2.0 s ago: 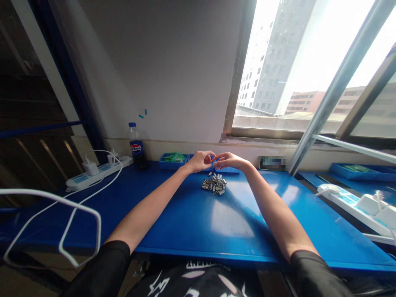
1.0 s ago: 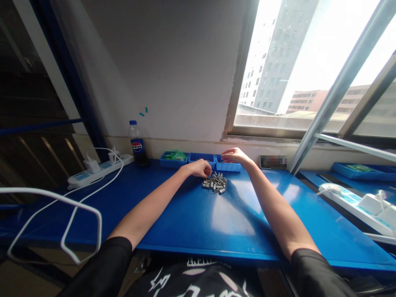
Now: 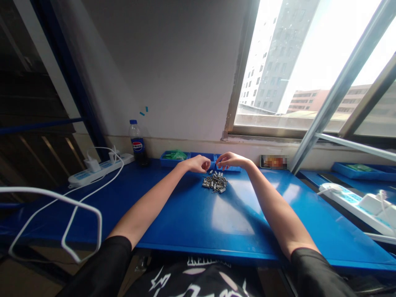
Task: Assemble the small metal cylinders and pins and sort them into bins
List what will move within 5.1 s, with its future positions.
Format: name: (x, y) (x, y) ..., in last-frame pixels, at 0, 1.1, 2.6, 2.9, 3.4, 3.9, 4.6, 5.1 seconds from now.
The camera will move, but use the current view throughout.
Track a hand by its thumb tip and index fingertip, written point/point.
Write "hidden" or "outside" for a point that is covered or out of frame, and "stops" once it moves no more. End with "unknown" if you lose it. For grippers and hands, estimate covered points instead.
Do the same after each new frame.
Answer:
left hand: (205, 173)/(208, 171) (208, 178)/(208, 172) (211, 165)/(213, 161) (208, 178)/(211, 177) (206, 177)/(211, 175) (213, 163)/(213, 158) (206, 180)/(210, 177) (209, 180)/(211, 178)
right hand: (217, 167)/(217, 166) (220, 161)/(220, 161) (218, 163)/(221, 165) (227, 159)/(227, 159) (223, 157)/(223, 157) (216, 160)/(216, 160) (226, 153)/(226, 154) (224, 154)/(224, 155)

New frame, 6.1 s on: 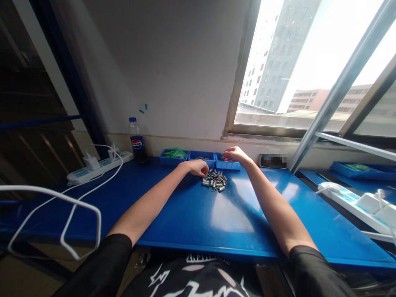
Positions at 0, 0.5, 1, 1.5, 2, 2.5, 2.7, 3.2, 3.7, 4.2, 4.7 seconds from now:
small metal cylinder: hidden hidden hidden hidden hidden hidden hidden hidden (211, 169) (212, 161) hidden
left hand: (204, 177)/(205, 178) (210, 166)/(211, 166) (211, 167)/(210, 166) (203, 179)/(207, 177) (210, 170)/(212, 164) (213, 164)/(211, 159) (212, 164)/(210, 161) (205, 180)/(207, 178) (209, 171)/(210, 169) (213, 163)/(209, 160) (211, 174)/(214, 173)
right hand: (222, 154)/(222, 155) (217, 163)/(217, 163) (215, 163)/(216, 161) (225, 154)/(225, 153) (218, 155)/(219, 156) (214, 162)/(214, 161) (215, 159)/(216, 158) (223, 152)/(224, 153) (219, 156)/(220, 156) (214, 160)/(213, 160) (224, 151)/(223, 150)

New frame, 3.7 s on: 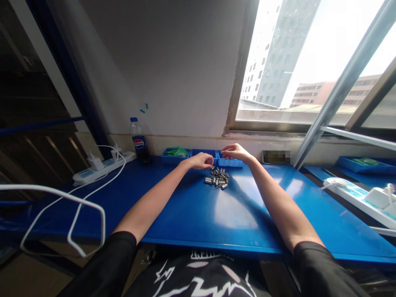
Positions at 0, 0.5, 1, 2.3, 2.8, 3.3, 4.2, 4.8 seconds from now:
small metal cylinder: (213, 167) (214, 159) hidden hidden hidden hidden hidden hidden
left hand: (211, 168)/(212, 167) (215, 161)/(211, 158) (213, 172)/(217, 170) (203, 170)/(207, 167) (207, 172)/(208, 171) (206, 178)/(207, 175) (214, 158)/(214, 155) (212, 171)/(215, 171)
right hand: (221, 153)/(222, 154) (215, 158)/(215, 157) (225, 149)/(225, 147) (222, 152)/(222, 152) (221, 153)/(222, 153) (220, 155)/(221, 154) (217, 159)/(216, 158) (227, 179)/(227, 172)

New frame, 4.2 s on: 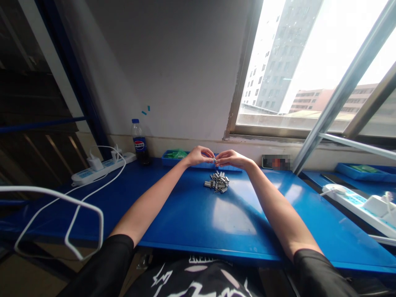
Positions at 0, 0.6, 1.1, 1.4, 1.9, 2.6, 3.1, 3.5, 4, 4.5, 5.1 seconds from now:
left hand: (215, 162)/(214, 158) (212, 175)/(215, 174) (210, 177)/(212, 177) (211, 177)/(212, 176) (212, 177)/(213, 176) (212, 177)/(213, 176) (211, 177)/(212, 176) (211, 177)/(213, 177) (211, 177)/(213, 176) (209, 177)/(212, 177) (208, 177)/(209, 176)
right hand: (217, 163)/(216, 162) (227, 183)/(227, 176) (225, 182)/(225, 175) (226, 181)/(223, 175) (228, 184)/(225, 176) (224, 170)/(220, 167) (229, 165)/(229, 162) (227, 185)/(227, 176) (227, 186)/(225, 177) (228, 170)/(227, 166) (229, 164)/(227, 162)

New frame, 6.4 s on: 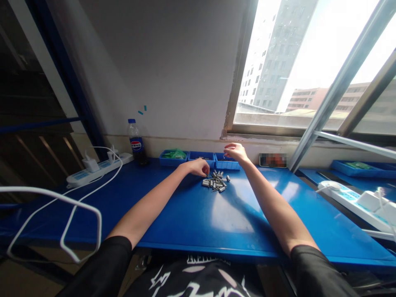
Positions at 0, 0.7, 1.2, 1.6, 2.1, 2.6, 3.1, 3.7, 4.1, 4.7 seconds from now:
left hand: (205, 177)/(208, 176) (212, 166)/(212, 162) (214, 161)/(212, 158) (208, 177)/(208, 175) (205, 177)/(209, 176) (212, 164)/(213, 159) (213, 161)/(212, 155) (208, 176)/(211, 174) (209, 178)/(211, 177) (213, 159)/(209, 155)
right hand: (225, 152)/(224, 149) (217, 155)/(218, 157) (215, 158)/(215, 157) (226, 152)/(226, 149) (222, 154)/(221, 152) (216, 156)/(216, 156) (215, 160)/(213, 158) (225, 154)/(223, 150) (222, 154)/(221, 151) (216, 155)/(215, 155)

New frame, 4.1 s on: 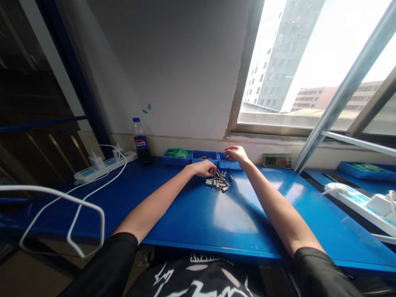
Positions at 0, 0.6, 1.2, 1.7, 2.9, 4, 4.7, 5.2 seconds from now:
small metal cylinder: hidden hidden hidden hidden (217, 168) (215, 157) hidden hidden
left hand: (212, 177)/(214, 177) (216, 158)/(212, 155) (215, 169)/(213, 166) (206, 177)/(212, 175) (217, 170)/(216, 167) (215, 159)/(214, 156) (210, 180)/(214, 177) (208, 177)/(215, 175)

